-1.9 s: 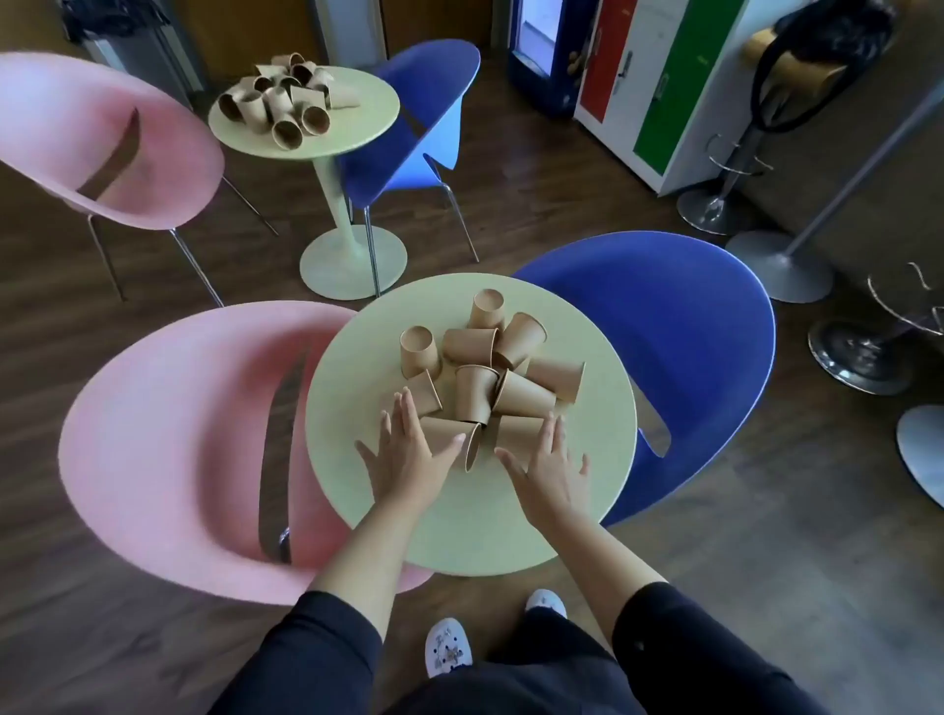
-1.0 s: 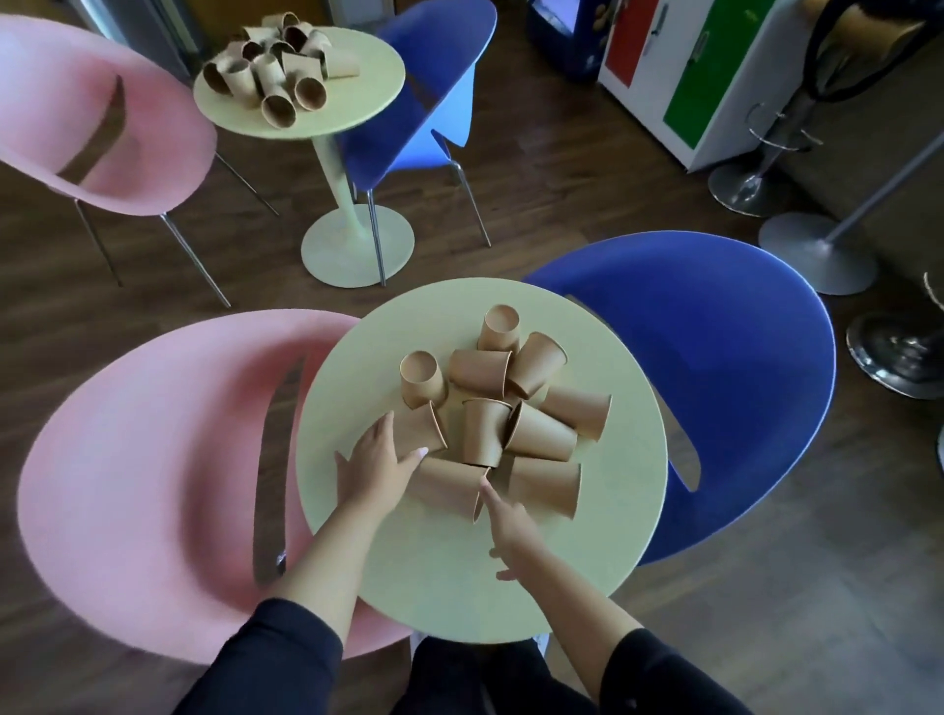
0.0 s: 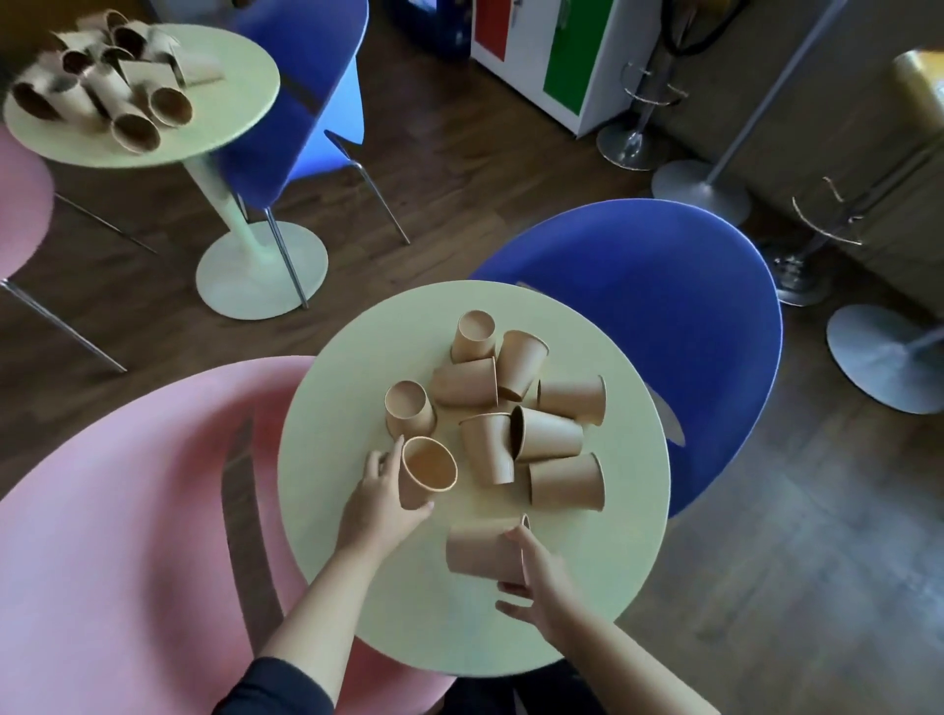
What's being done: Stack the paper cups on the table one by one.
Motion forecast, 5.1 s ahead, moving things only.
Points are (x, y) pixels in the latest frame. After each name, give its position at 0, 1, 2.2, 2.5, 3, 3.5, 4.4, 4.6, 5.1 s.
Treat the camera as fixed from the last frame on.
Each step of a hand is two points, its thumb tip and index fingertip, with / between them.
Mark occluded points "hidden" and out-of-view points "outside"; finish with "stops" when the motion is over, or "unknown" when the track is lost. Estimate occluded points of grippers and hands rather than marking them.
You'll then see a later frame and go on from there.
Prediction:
brown paper cup: (425, 470) (411, 504) (366, 465) (365, 464) (369, 462) (404, 476) (400, 478) (402, 478) (452, 519)
brown paper cup: (488, 550) (423, 491) (371, 457) (371, 456) (372, 456) (408, 472) hidden hidden hidden
brown paper cup: (409, 410) (409, 410) (409, 410) (402, 418) (405, 382) (410, 412) (412, 468) (412, 469) (454, 513)
left hand: (433, 502)/(400, 440) (440, 527)/(420, 487) (397, 481)/(360, 451) (398, 482)/(360, 449) (400, 483)/(361, 449) (434, 499)/(401, 466) (429, 500)/(403, 457) (431, 504)/(405, 459) (476, 556)/(450, 502)
right hand: (504, 530)/(509, 549) (425, 538)/(419, 443) (393, 433)/(375, 380) (406, 418)/(388, 388) (407, 410)/(443, 381) (406, 463)/(415, 405) (400, 506)/(408, 422) (404, 506)/(411, 416) (606, 447)/(611, 486)

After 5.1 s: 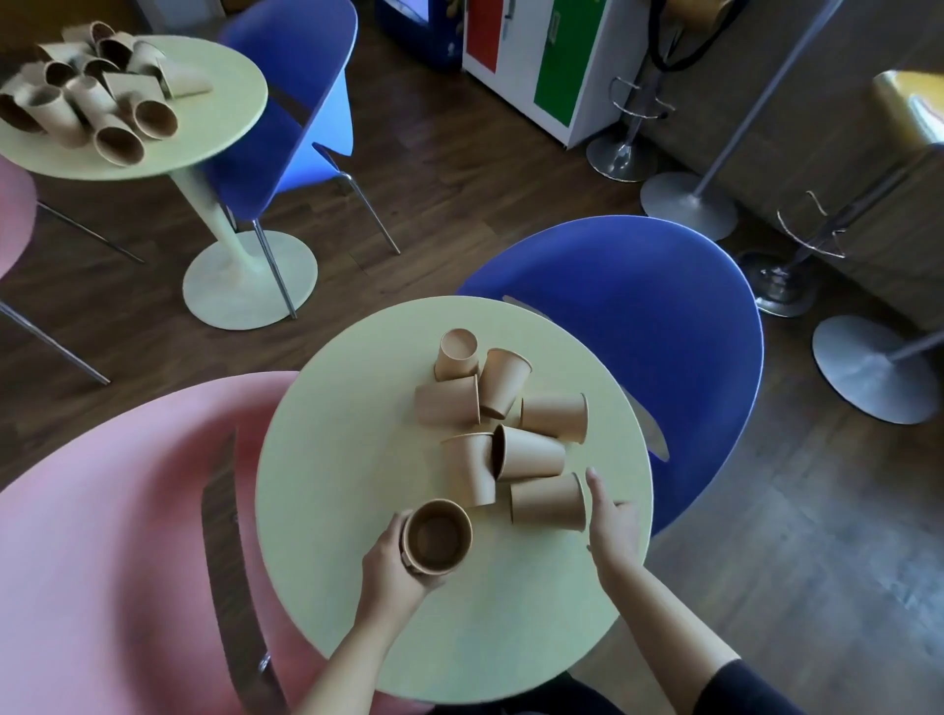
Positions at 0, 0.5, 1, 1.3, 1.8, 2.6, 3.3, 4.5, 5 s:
brown paper cup: (432, 543) (500, 553) (516, 552) (517, 553) (515, 559) (508, 565) (446, 553) (403, 506) (406, 505)
brown paper cup: (437, 535) (505, 546) (521, 544) (522, 546) (523, 552) hidden hidden hidden hidden
brown paper cup: (549, 501) (549, 501) (565, 505) (583, 518) (608, 506) (532, 554) (453, 545) (407, 496) (408, 497)
brown paper cup: (469, 469) (469, 469) (469, 469) (469, 469) (469, 469) (469, 469) (469, 469) (463, 497) (467, 461)
left hand: (457, 580)/(431, 525) (520, 584)/(500, 525) (536, 582)/(516, 528) (540, 584)/(516, 524) (536, 596)/(515, 532) (542, 591)/(510, 535) (463, 589)/(442, 536) (435, 532)/(393, 497) (436, 532)/(398, 487)
right hand: (589, 468)/(594, 507) (583, 472)/(587, 513) (587, 481)/(588, 517) (606, 497)/(605, 538) (617, 502)/(623, 484) (522, 587)/(519, 502) (479, 510)/(489, 458) (456, 475)/(440, 444) (480, 472)/(466, 475)

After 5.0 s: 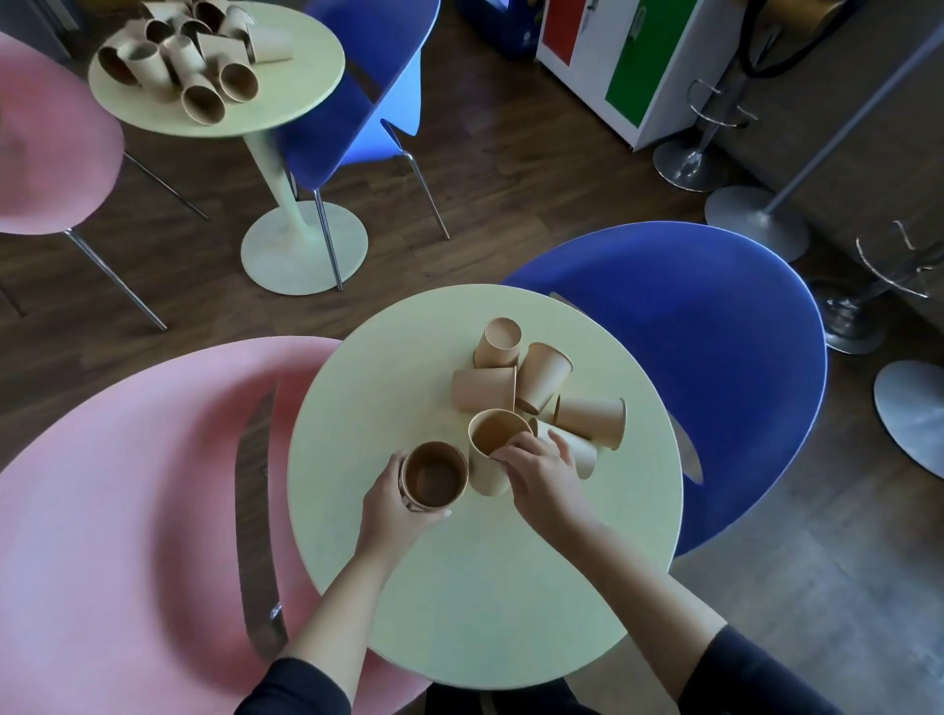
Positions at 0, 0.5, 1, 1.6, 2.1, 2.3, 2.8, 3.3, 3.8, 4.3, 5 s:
brown paper cup: (429, 484) (476, 494) (482, 498) (482, 499) (491, 487) (492, 487) (492, 487) (494, 486) (489, 488) (491, 488) (497, 484)
brown paper cup: (434, 476) (479, 488) hidden hidden hidden hidden hidden hidden hidden hidden hidden
brown paper cup: (496, 450) (533, 445) (494, 481) (491, 488) (497, 479) (499, 480) (500, 481) (499, 480) hidden hidden hidden
brown paper cup: (572, 450) (572, 450) (572, 450) (572, 450) (572, 450) (572, 450) (543, 442) (571, 428) (522, 456) (511, 474) (509, 473)
left hand: (456, 515)/(424, 465) (497, 530)/(473, 473) (504, 529)/(484, 483) (501, 527)/(483, 486) (511, 518)/(489, 477) (514, 516)/(493, 474) (513, 517)/(491, 472) (516, 519)/(493, 467) (515, 506)/(496, 467) (507, 507)/(498, 465) (510, 519)/(498, 470)
right hand: (508, 463)/(493, 463) (552, 486)/(535, 473) (514, 530)/(493, 516) (503, 522)/(486, 509) (553, 479)/(553, 417) (536, 473)/(534, 405) (546, 499)/(541, 441) (555, 468)/(584, 425) (511, 493)/(535, 459) (508, 505)/(515, 474) (563, 496)/(612, 428)

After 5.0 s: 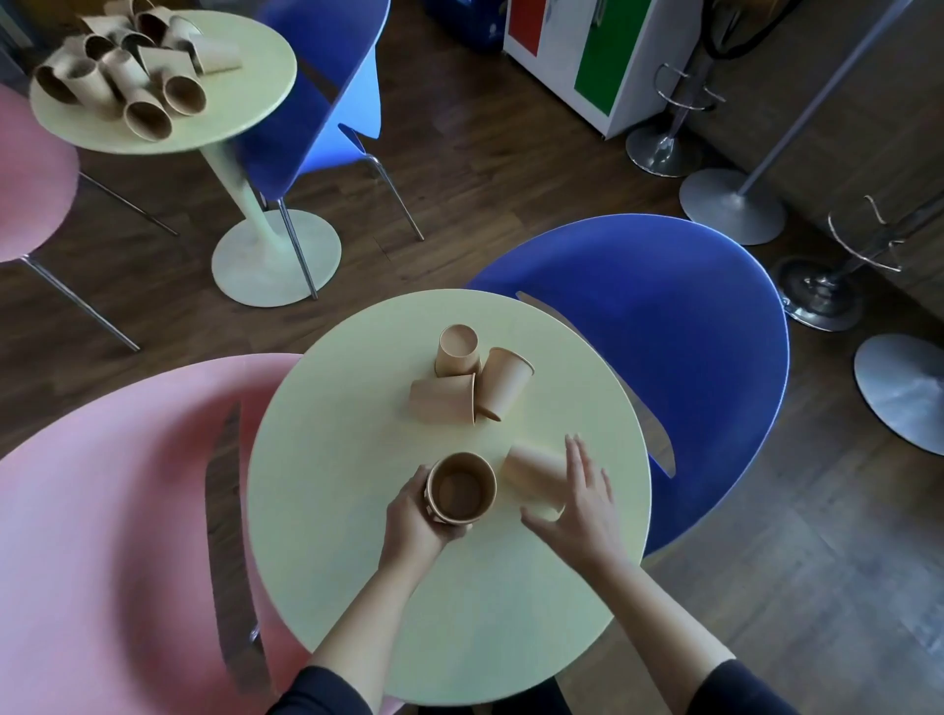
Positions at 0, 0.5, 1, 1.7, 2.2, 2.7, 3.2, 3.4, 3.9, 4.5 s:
brown paper cup: (454, 497) (478, 480) (481, 479) (474, 481) (470, 481) (433, 442) (396, 428) (396, 434) (396, 452) (395, 465)
brown paper cup: (460, 488) (493, 469) (498, 472) hidden hidden hidden hidden hidden hidden hidden
brown paper cup: (535, 475) (550, 457) (570, 438) (511, 470) (488, 468) (436, 425) (392, 407) (391, 414) (391, 434) (391, 453)
brown paper cup: (443, 400) (443, 400) (443, 400) (443, 400) (443, 400) (443, 400) (443, 400) (447, 399) (446, 409) (423, 408)
left hand: (469, 532)/(455, 483) (498, 516)/(476, 470) (525, 513)/(470, 443) (501, 512)/(488, 454) (506, 507)/(486, 446) (467, 460)/(433, 418) (432, 444)/(395, 405) (430, 451)/(394, 412) (432, 472)/(390, 429) (438, 486)/(398, 437)
right hand: (521, 506)/(569, 432) (561, 483)/(579, 433) (566, 469)/(594, 415) (484, 494)/(493, 421) (466, 497)/(470, 427) (473, 406)/(487, 394) (469, 393)/(472, 399) (469, 395)/(468, 398) (472, 403)/(469, 408) (458, 424)/(441, 412)

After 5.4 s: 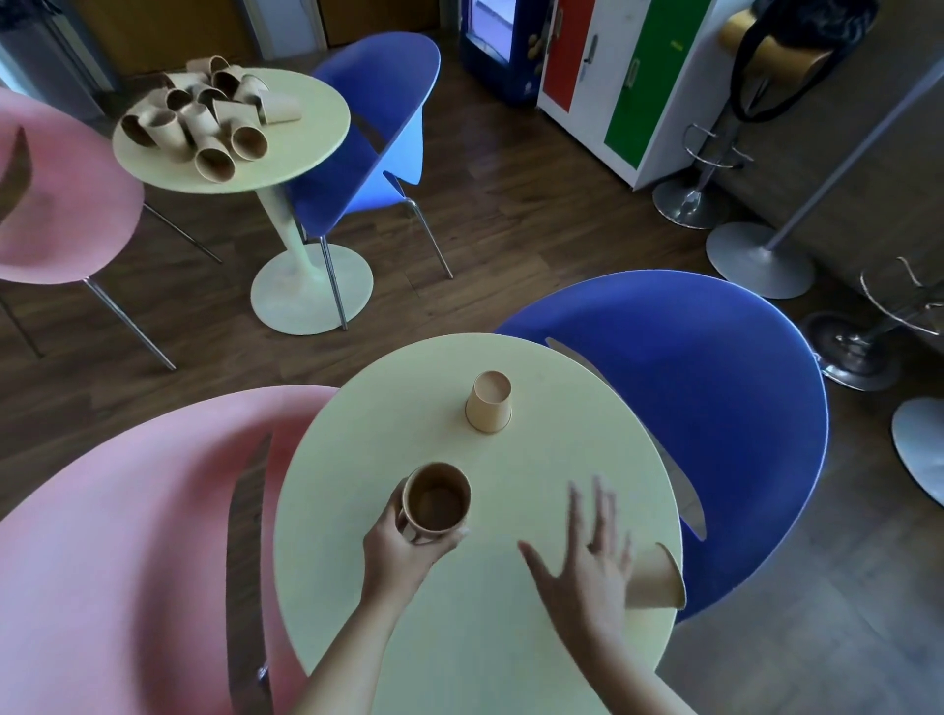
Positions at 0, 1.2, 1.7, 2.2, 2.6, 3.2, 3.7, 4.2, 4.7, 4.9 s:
brown paper cup: (431, 510) (576, 579) (578, 581) (579, 582) (569, 582) (581, 585) (570, 566) (493, 479) (465, 446) (463, 444)
brown paper cup: (437, 498) (579, 569) (579, 569) (582, 570) hidden hidden hidden hidden hidden hidden
brown paper cup: (652, 578) (632, 612) (630, 615) (703, 543) (623, 567) (602, 577) (582, 554) (501, 463) (473, 432) (470, 433)
left hand: (466, 539)/(426, 485) (596, 624)/(563, 541) (599, 628)/(563, 543) (601, 627)/(563, 542) (582, 622)/(563, 561) (597, 623)/(579, 543) (589, 604)/(571, 528) (512, 514)/(490, 455) (485, 476)/(462, 428) (492, 475)/(465, 431)
right hand: (522, 538)/(575, 480) (597, 593)/(662, 562) (648, 591)/(643, 586) (689, 555)/(691, 539) (610, 606)/(597, 591) (574, 607)/(623, 521) (557, 578)/(579, 521) (483, 494)/(495, 446) (457, 462)/(468, 415) (469, 388)/(490, 363)

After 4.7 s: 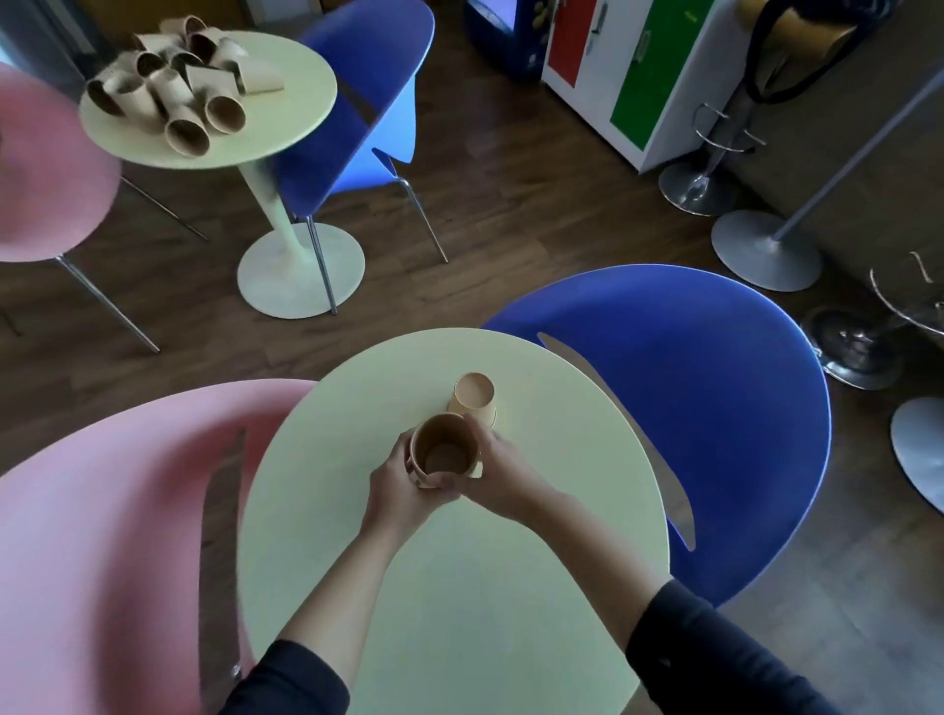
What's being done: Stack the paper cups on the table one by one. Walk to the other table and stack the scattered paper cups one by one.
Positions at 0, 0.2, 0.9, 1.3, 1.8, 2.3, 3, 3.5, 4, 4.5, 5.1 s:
brown paper cup: (438, 461) (436, 459) (438, 461) (440, 460) (437, 464) (437, 466) (484, 538) (489, 545) (489, 553) stops
brown paper cup: (472, 400) (475, 394) (485, 388) (485, 367) (445, 439) (446, 446) (493, 518) (496, 526) (497, 541) stops
left hand: (461, 490)/(439, 437) (468, 490)/(440, 441) (471, 489)/(435, 437) (469, 493)/(438, 439) (465, 490)/(438, 436) (470, 495)/(440, 441) (511, 577)/(485, 508) (522, 587)/(472, 493) (570, 485)/(508, 376) (907, 298)/(843, 84) outside
right hand: (429, 477)/(445, 424) (444, 397)/(470, 368) (474, 394)/(503, 366) (482, 404)/(473, 375) (439, 490)/(442, 401) (425, 487)/(431, 423) (475, 568)/(480, 498) (480, 587)/(503, 476) (570, 433)/(587, 381) outside outside

